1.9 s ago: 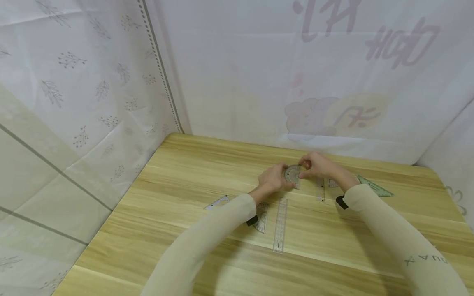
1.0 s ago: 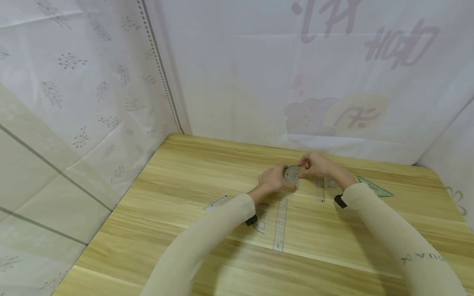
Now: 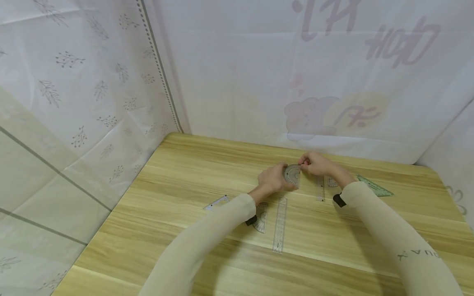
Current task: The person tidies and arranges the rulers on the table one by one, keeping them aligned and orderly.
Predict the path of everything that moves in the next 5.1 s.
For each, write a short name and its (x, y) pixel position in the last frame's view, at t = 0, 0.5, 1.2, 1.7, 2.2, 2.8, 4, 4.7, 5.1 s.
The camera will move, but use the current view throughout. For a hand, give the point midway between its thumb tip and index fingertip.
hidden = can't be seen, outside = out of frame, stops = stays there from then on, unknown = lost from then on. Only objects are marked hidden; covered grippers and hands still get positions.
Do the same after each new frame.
gray translucent protractor: (293, 175) (292, 175) (291, 175) (290, 173) (290, 173) (292, 174) (280, 173) (267, 179) (264, 182)
left hand: (287, 177) (287, 177) (285, 177) (284, 176) (282, 174) (283, 177) (269, 178) (256, 184) (253, 187)
right hand: (296, 166) (296, 166) (292, 167) (293, 166) (293, 164) (294, 163) (283, 162) (270, 168) (267, 171)

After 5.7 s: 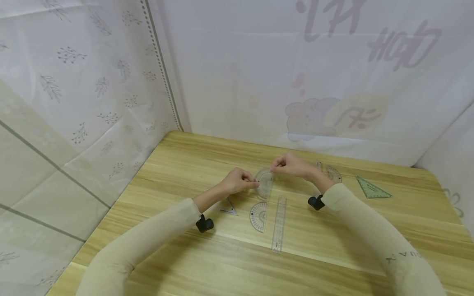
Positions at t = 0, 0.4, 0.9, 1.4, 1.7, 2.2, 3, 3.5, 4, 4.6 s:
left hand: (252, 188) (251, 187) (251, 189) (249, 188) (250, 189) (249, 190) (248, 190) (248, 185) (246, 180) (254, 182)
right hand: (266, 173) (266, 173) (264, 174) (264, 174) (264, 174) (263, 178) (262, 178) (264, 176) (277, 173) (291, 179)

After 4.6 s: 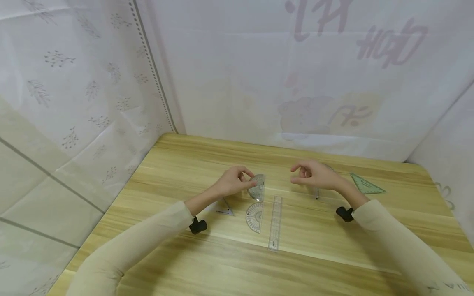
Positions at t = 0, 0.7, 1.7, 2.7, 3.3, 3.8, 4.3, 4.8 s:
left hand: (249, 182) (269, 184) (297, 186) (307, 189) stops
right hand: (286, 177) (304, 179) (314, 174) (311, 169) stops

